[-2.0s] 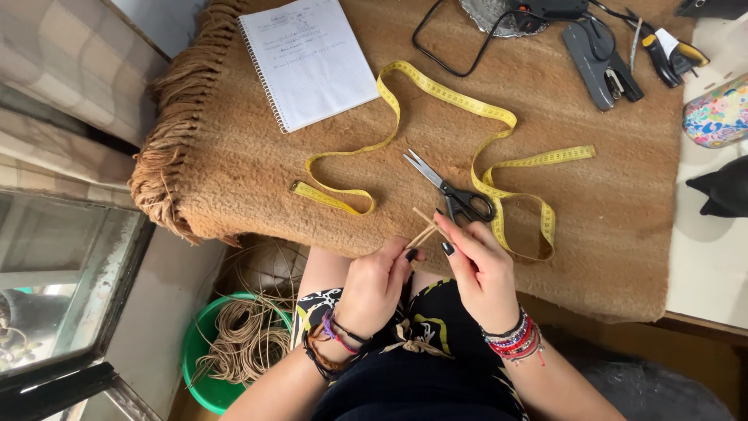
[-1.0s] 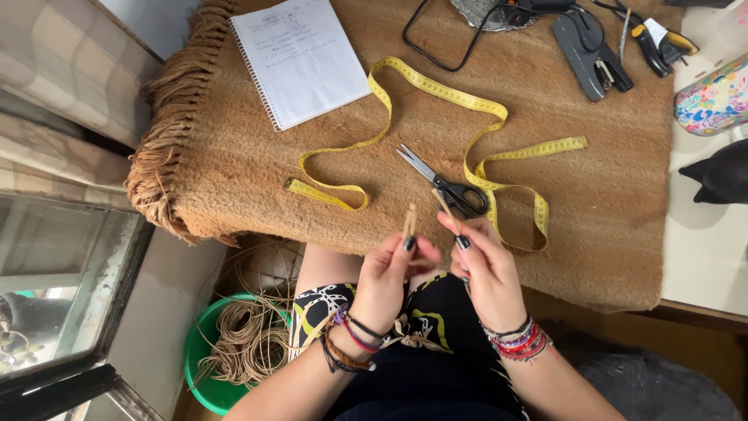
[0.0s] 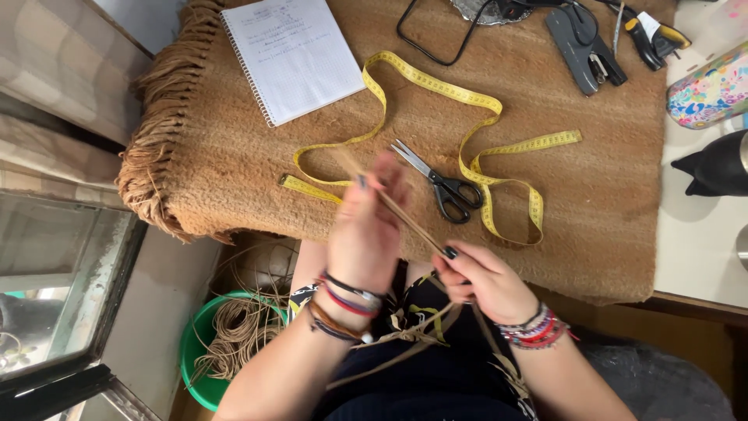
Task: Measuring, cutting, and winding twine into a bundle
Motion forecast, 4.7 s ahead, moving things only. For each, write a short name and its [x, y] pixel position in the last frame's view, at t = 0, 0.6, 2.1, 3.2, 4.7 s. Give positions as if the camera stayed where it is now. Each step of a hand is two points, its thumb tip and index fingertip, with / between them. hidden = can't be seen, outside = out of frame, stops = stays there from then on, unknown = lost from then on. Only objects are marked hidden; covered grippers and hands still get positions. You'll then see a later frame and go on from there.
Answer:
bunch of tan twine strands: [409, 222] [449, 266] [433, 247] [454, 235] [450, 249]
left hand: [369, 180]/[383, 191] [448, 292]/[450, 238] [342, 264]/[329, 255] [342, 242]/[366, 227] [304, 239]/[312, 235]
right hand: [447, 253]/[440, 272] [466, 267]/[472, 281] [540, 266]/[536, 265] [569, 261]/[562, 253] [592, 277]/[588, 273]

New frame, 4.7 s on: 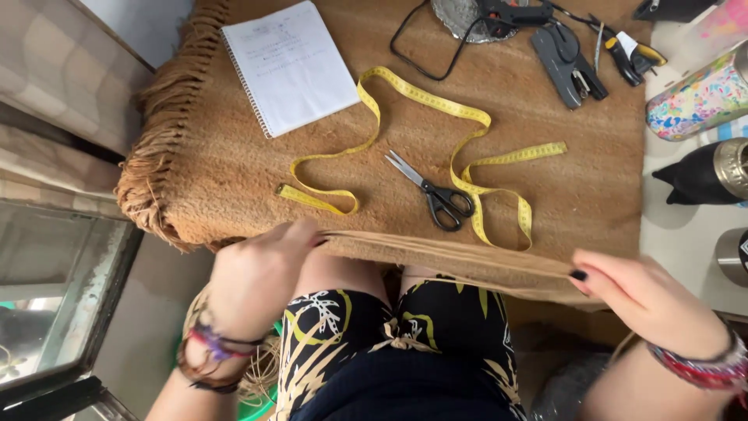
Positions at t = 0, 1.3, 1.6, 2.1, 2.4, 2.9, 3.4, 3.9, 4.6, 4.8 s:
bunch of tan twine strands: [444, 249] [442, 245] [413, 255] [428, 236] [443, 256] [435, 252] [440, 219] [429, 214] [445, 233] [421, 213]
left hand: [301, 239]/[309, 235] [313, 244]/[334, 236] [373, 257]/[368, 191] [297, 221]/[290, 227] [458, 267]/[440, 225] [377, 256]/[377, 198] [306, 211]/[297, 215] [272, 197]/[282, 202] [305, 228]/[323, 219] [284, 202]/[289, 195]
right hand: [582, 277]/[577, 273] [562, 267]/[571, 281] [475, 270]/[471, 261] [563, 272]/[563, 280] [451, 255]/[447, 254] [512, 269]/[506, 261] [573, 268]/[575, 276] [577, 254]/[572, 261] [569, 266]/[567, 272] [551, 266]/[547, 267]

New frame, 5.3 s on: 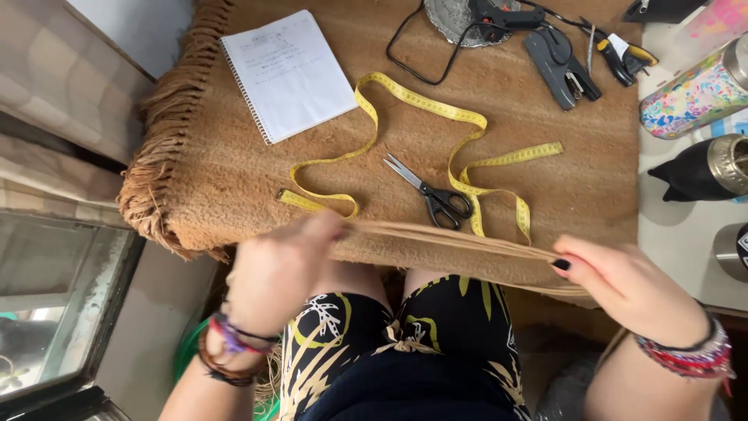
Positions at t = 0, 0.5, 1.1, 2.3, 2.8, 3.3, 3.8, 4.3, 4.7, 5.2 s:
bunch of tan twine strands: [446, 239] [449, 270] [449, 266] [436, 272] [364, 235] [342, 219] [391, 249] [410, 284] [390, 264] [363, 245]
black-handled scissors: [427, 191] [427, 191] [427, 191] [427, 191] [427, 191] [433, 197] [433, 272] [436, 280] [431, 270] [422, 192]
left hand: [326, 235]/[343, 228] [444, 272]/[436, 264] [446, 284]/[447, 219] [429, 274]/[414, 273] [344, 249]/[351, 258] [325, 233]/[333, 242] [373, 267]/[374, 267] [396, 301]/[401, 326] [373, 282]/[374, 300] [355, 260]/[356, 284]
right hand: [560, 266]/[563, 271] [465, 268]/[464, 265] [462, 266]/[460, 260] [452, 269]/[460, 275] [433, 217]/[419, 217] [449, 232]/[454, 206] [433, 301]/[417, 298] [452, 308]/[413, 311] [427, 298]/[417, 300] [437, 215]/[443, 194]

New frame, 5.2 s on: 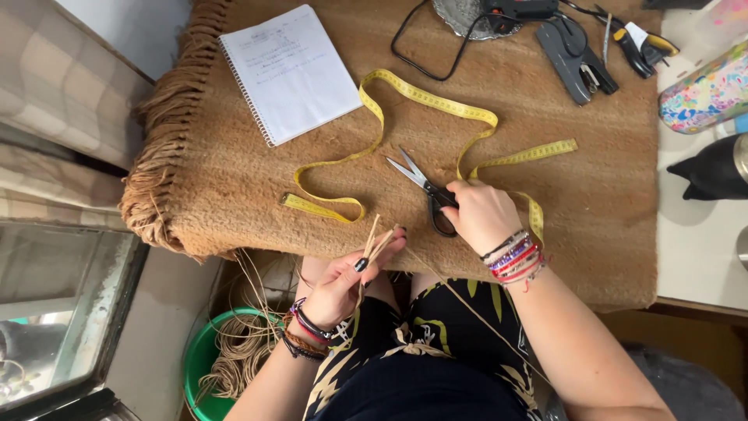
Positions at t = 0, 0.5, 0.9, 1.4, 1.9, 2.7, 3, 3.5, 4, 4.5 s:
bunch of tan twine strands: [372, 247] [307, 220] [320, 224] [357, 236] [355, 240] [405, 273] [405, 274] [413, 279] [466, 240] [469, 217]
single tan twine strand: [462, 299] [403, 233] [339, 241] [359, 297] [428, 323] [416, 332] [443, 336] stops
left hand: [363, 263]/[365, 287] [298, 228]/[316, 253] [314, 246]/[329, 268] [347, 249]/[355, 269] [343, 260]/[346, 278] [387, 290]/[384, 300] [386, 288]/[383, 298] [379, 281]/[385, 280] [421, 313]/[420, 299] [422, 288]/[414, 283]
right hand: [446, 213]/[452, 191] [460, 268]/[450, 265] [373, 235]/[369, 232] [404, 304]/[391, 279] [503, 325]/[483, 324] [434, 333]/[412, 303] [439, 308]/[435, 296] [446, 293]/[441, 299] [501, 225]/[487, 228] [519, 235]/[464, 236]

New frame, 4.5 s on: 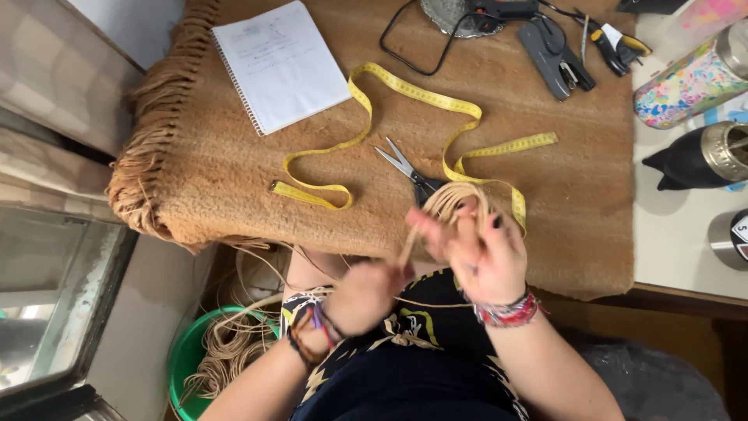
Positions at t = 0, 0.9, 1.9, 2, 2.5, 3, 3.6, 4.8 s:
bunch of tan twine strands: [450, 205] [399, 263] [405, 278] [461, 204] [429, 236] [394, 253] [386, 261] [466, 179]
left hand: [406, 277]/[398, 273] [370, 238]/[361, 238] [373, 252]/[362, 243] [378, 242]/[373, 233] [362, 226]/[358, 225] [367, 213]/[364, 205] [384, 234]/[374, 226] [378, 266]/[374, 258]
right hand: [495, 217]/[444, 218] [456, 245]/[400, 278] [465, 266]/[429, 305] [509, 216]/[464, 199] [488, 264]/[440, 241] [440, 265]/[371, 242] [446, 234]/[403, 240] [457, 220]/[449, 204]

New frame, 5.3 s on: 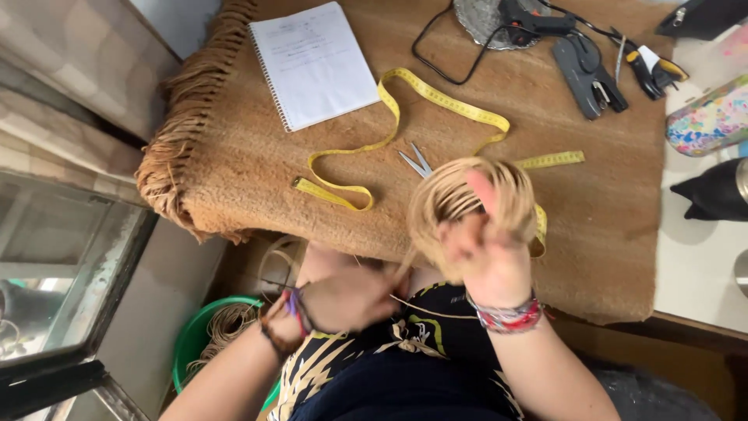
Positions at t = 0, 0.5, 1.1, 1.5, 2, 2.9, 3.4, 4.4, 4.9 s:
bunch of tan twine strands: [470, 205] [476, 202] [490, 203] [460, 245] [426, 302] [394, 284] [430, 246] [422, 242] [422, 248]
left hand: [393, 299]/[393, 290] [397, 300]/[389, 303] [399, 303]/[405, 291] [391, 240]/[389, 233] [435, 296]/[424, 279] [414, 241]/[415, 238] [411, 261]/[416, 254] [415, 265]/[405, 258] [403, 252]/[392, 249]
right hand: [491, 239]/[472, 182] [476, 239]/[465, 198] [482, 265]/[444, 248] [504, 313]/[469, 323] [448, 323]/[432, 325] [418, 284]/[415, 234] [437, 243]/[432, 222] [417, 257]/[445, 222] [428, 280]/[437, 221]

